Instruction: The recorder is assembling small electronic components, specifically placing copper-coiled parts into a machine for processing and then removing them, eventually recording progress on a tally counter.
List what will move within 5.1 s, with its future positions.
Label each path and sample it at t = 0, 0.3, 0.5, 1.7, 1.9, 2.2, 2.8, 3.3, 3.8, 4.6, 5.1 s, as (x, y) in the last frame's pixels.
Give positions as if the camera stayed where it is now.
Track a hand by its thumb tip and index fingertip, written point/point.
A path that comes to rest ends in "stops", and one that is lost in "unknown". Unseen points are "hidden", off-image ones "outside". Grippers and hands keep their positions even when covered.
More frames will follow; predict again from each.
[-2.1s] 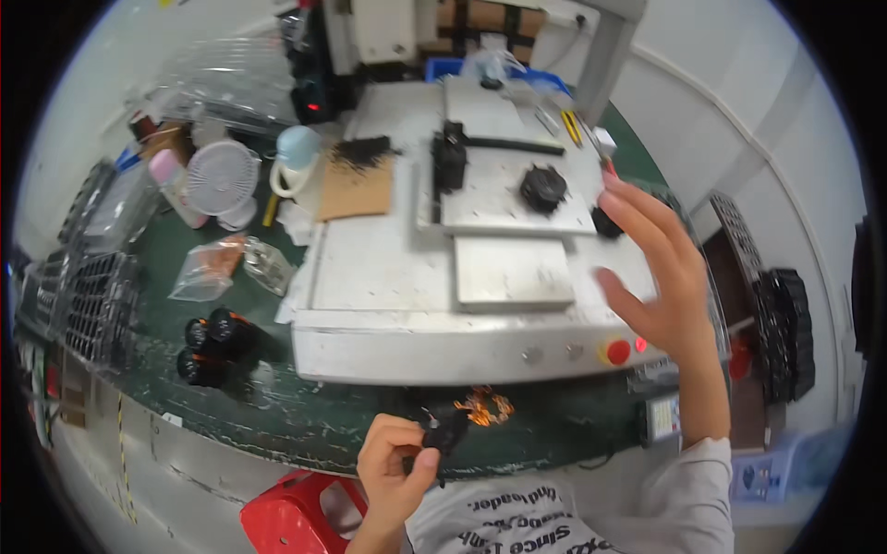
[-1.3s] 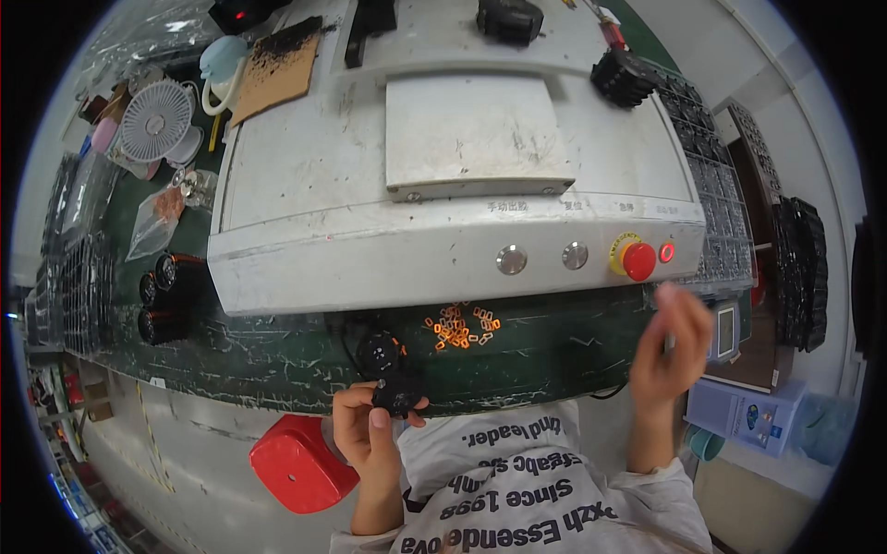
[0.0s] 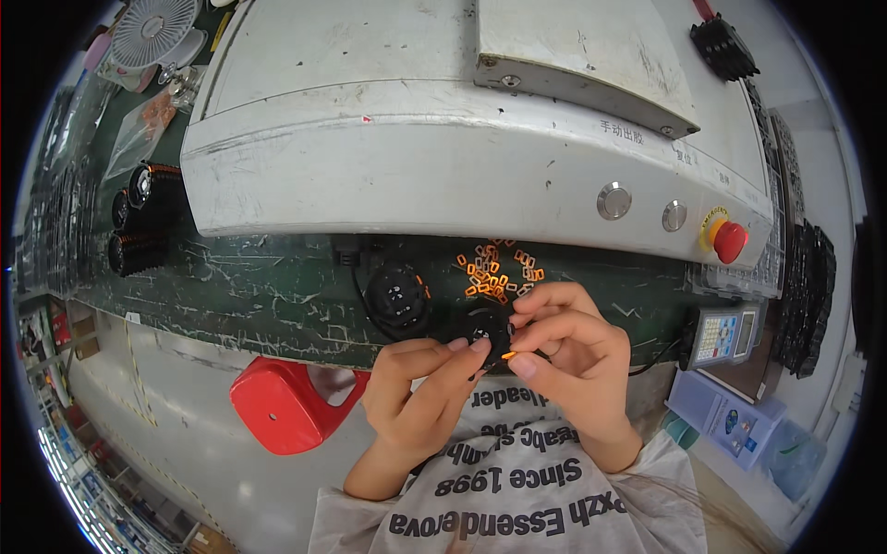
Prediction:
black round watch case: (482, 334) (483, 330) (483, 329) (526, 371) (508, 366) (397, 281) (401, 289) stops
black round watch case: hidden hidden hidden hidden hidden hidden hidden outside hidden (124, 175) (408, 387)
left hand: (475, 359)/(477, 345) (470, 358)/(479, 342) (472, 359)/(482, 343) (500, 381)/(500, 351) (481, 377)/(477, 358) (417, 312)/(420, 288) outside outside unknown
right hand: (512, 367)/(515, 343) (509, 361)/(512, 337) (506, 359)/(513, 337) (516, 389)/(537, 350) (517, 376)/(521, 328) (529, 381)/(520, 362) outside outside unknown

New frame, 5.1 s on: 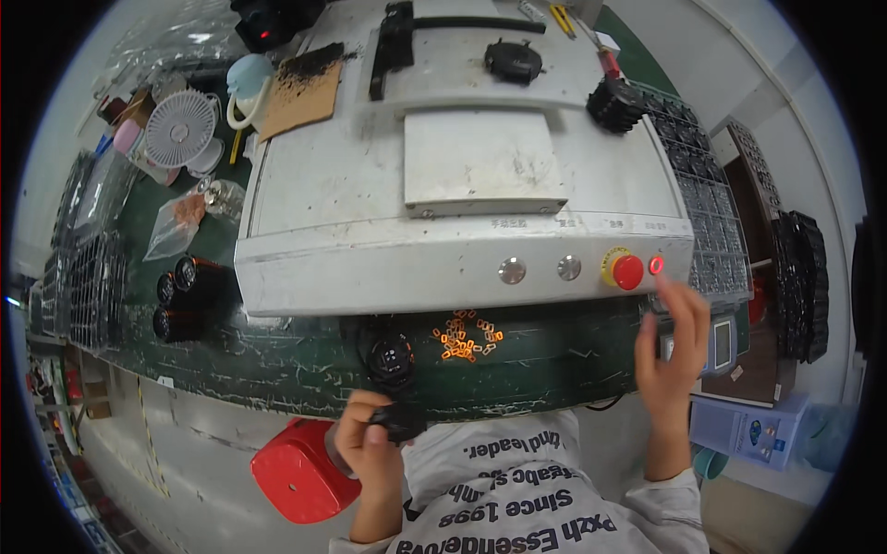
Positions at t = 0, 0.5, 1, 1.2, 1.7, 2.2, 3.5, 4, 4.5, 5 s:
black round watch case: (398, 421) (458, 420) (454, 400) (462, 389) (460, 381) (455, 376) (483, 401) (492, 413) (381, 350) (381, 342)
small orange ring: hidden hidden (486, 349) (483, 391) (476, 393) (476, 393) (484, 391) hidden hidden hidden
left hand: (372, 428)/(379, 419) (454, 427)/(449, 422) (460, 408)/(450, 395) (462, 408)/(454, 390) (462, 403)/(459, 381) (459, 397)/(456, 378) (481, 415)/(473, 374) (487, 422)/(487, 392) (413, 377)/(398, 357) (410, 335)/(385, 301)
right hand: (651, 319)/(648, 287) (491, 329)/(498, 312) (490, 355)/(496, 343) (485, 398)/(490, 381) (480, 399)/(479, 383) (479, 399)/(480, 385) (494, 415)/(500, 380) (496, 418)/(508, 376) (561, 344)/(551, 319) (535, 92)/(505, 44)

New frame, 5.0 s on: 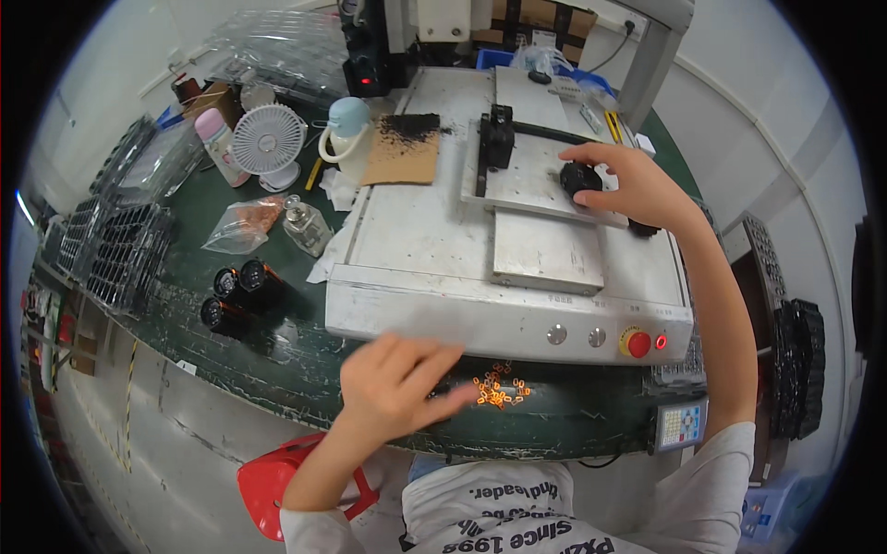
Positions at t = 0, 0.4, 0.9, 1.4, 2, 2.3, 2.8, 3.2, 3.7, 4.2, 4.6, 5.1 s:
black round watch case: (500, 119) (504, 119) (439, 24) (402, 284) (456, 393) (452, 413) (481, 441) (508, 429) (505, 423) (501, 422) (515, 438) (511, 441)
black round watch case: (579, 179) (597, 123) (511, 114) (499, 129) (499, 119) stops
small orange ring: hidden hidden hidden hidden hidden hidden (519, 395) (522, 440) (515, 437) (514, 438) (519, 437) hidden
left hand: (466, 373)/(455, 342) (518, 131)/(491, 125) (450, 47)/(429, 56) (408, 312)/(389, 311) (447, 412)/(432, 410) (443, 426)/(432, 423) (478, 452)/(468, 442) (495, 446)/(491, 429) (495, 447)/(501, 427) (491, 442)/(496, 428) (504, 449)/(507, 430) (504, 448)/(508, 423)
right hand: (585, 200)/(569, 156) (590, 143)/(575, 98) (513, 125)/(516, 89) (504, 150)/(494, 111) (678, 371)/(665, 348) (647, 386)/(635, 365) (531, 399)/(533, 387) (520, 448)/(526, 433) (514, 445)/(518, 427) (511, 447)/(523, 419) (519, 446)/(530, 421) (521, 445)/(527, 430)

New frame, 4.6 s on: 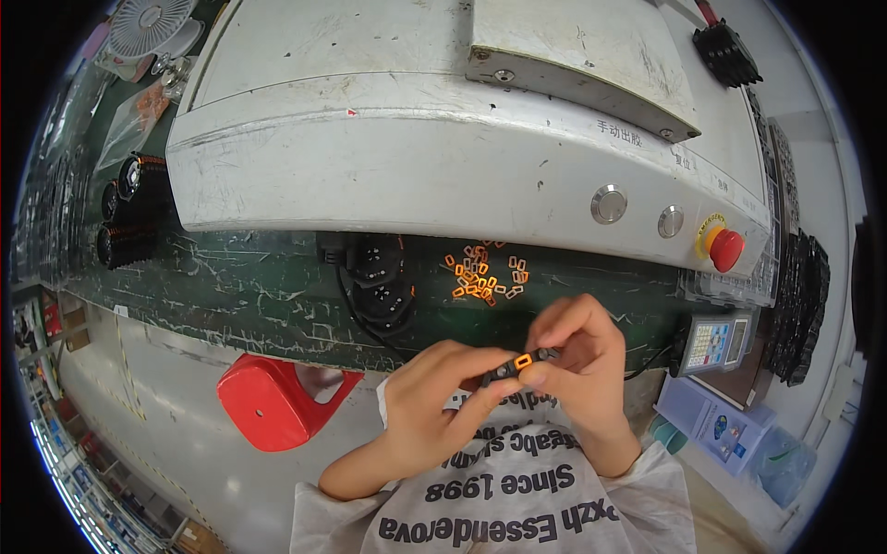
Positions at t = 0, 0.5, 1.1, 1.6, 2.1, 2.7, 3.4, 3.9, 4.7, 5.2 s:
black round watch case: (517, 367) (509, 372) (462, 314) (454, 311) stops
black round watch case: hidden hidden hidden outside hidden hidden (376, 358) (411, 361) (474, 337) (499, 331)
small orange ring: hidden hidden hidden hidden hidden hidden hidden (494, 293) (518, 364) (520, 356)
left hand: (499, 377)/(504, 353) (499, 381)/(507, 340) (482, 359)/(485, 330) outside unknown
right hand: (521, 376)/(540, 335) (525, 375)/(535, 352) outside unknown

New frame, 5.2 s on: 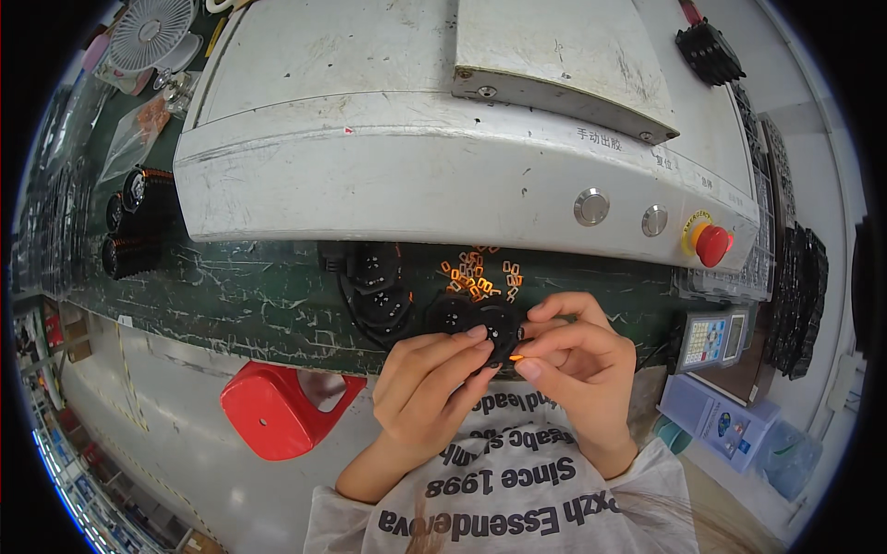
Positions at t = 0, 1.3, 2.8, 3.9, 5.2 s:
black round watch case: (495, 334) (505, 346) (444, 311) stops
stack of black watch cases: (708, 53) (708, 53) (709, 56) outside outside
left hand: (484, 362)/(480, 345) (490, 372)/(488, 351) (439, 315)/(439, 296) outside unknown
right hand: (519, 368)/(525, 345) (514, 366)/(514, 299) (720, 86)/(703, 4) outside (646, 28)/outside

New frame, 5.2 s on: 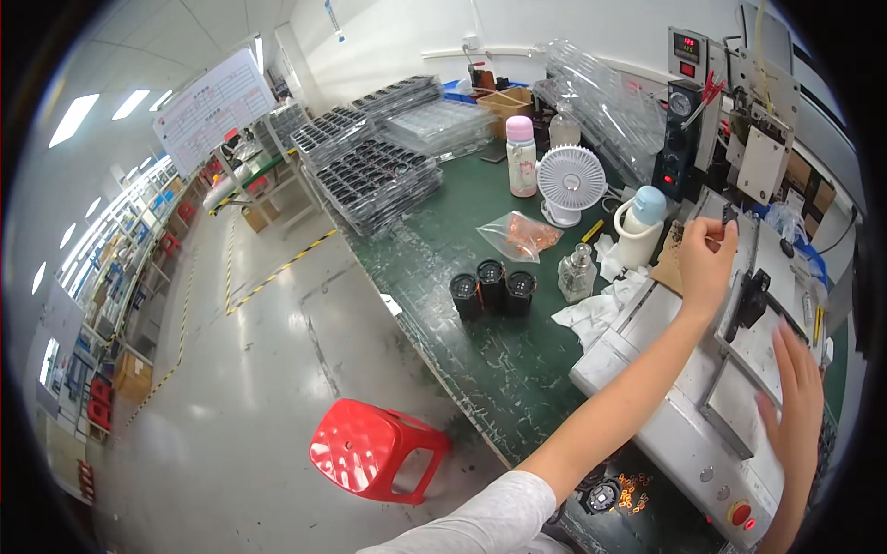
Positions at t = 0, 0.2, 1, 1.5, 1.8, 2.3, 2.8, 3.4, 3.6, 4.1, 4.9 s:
black round watch case: (729, 216) (740, 216) (619, 466) (588, 511) (595, 521) (622, 519) (621, 517) (623, 516) (625, 535) (614, 549) (643, 489)
small orange ring: hidden hidden hidden (631, 508) (640, 511) (618, 536) (617, 533) (621, 533) (620, 538) hidden hidden
left hand: (735, 223)/(727, 233) (746, 225)/(738, 236) (605, 466)/(596, 451) (580, 517)/(573, 508) (586, 528)/(590, 513) (592, 531)/(613, 517) (592, 527)/(616, 518) (595, 530)/(618, 523) (608, 545)/(624, 528) outside/(616, 538) (634, 499)/(656, 492)
right hand: (776, 406)/(786, 343) (745, 528)/(773, 492) (660, 546)/(675, 534) (633, 517)/(640, 506) (640, 520)/(647, 510) (616, 541)/(628, 533) (614, 538)/(626, 530) (623, 533)/(639, 521) (616, 544)/(634, 523) outside/(621, 537) (770, 448)/(789, 412)

